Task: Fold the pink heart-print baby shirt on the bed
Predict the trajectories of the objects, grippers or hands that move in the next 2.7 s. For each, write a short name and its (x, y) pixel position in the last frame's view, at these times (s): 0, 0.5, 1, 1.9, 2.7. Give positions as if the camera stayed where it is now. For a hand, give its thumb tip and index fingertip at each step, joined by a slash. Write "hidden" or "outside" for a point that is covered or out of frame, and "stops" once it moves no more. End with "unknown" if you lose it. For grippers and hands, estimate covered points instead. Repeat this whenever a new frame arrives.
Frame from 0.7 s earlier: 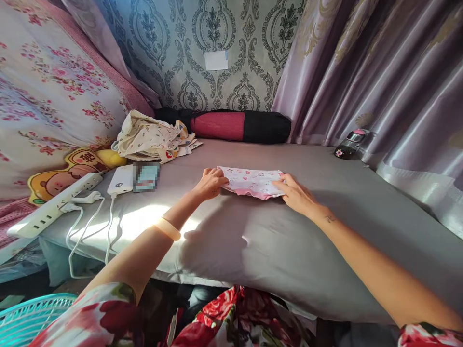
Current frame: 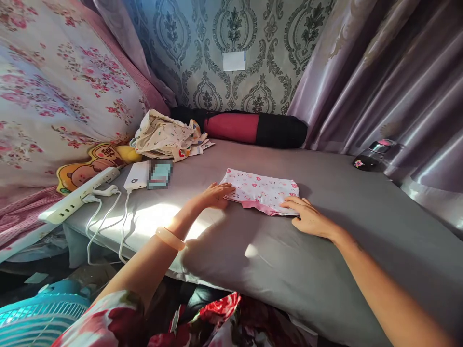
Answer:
left hand: (223, 200)/(235, 192) (261, 188)/(258, 179) (260, 189)/(257, 181) (254, 184)/(253, 179) (254, 189)/(252, 179)
right hand: (298, 217)/(279, 209) (263, 190)/(260, 180) (264, 192)/(260, 183) (260, 187)/(258, 180) (265, 190)/(263, 181)

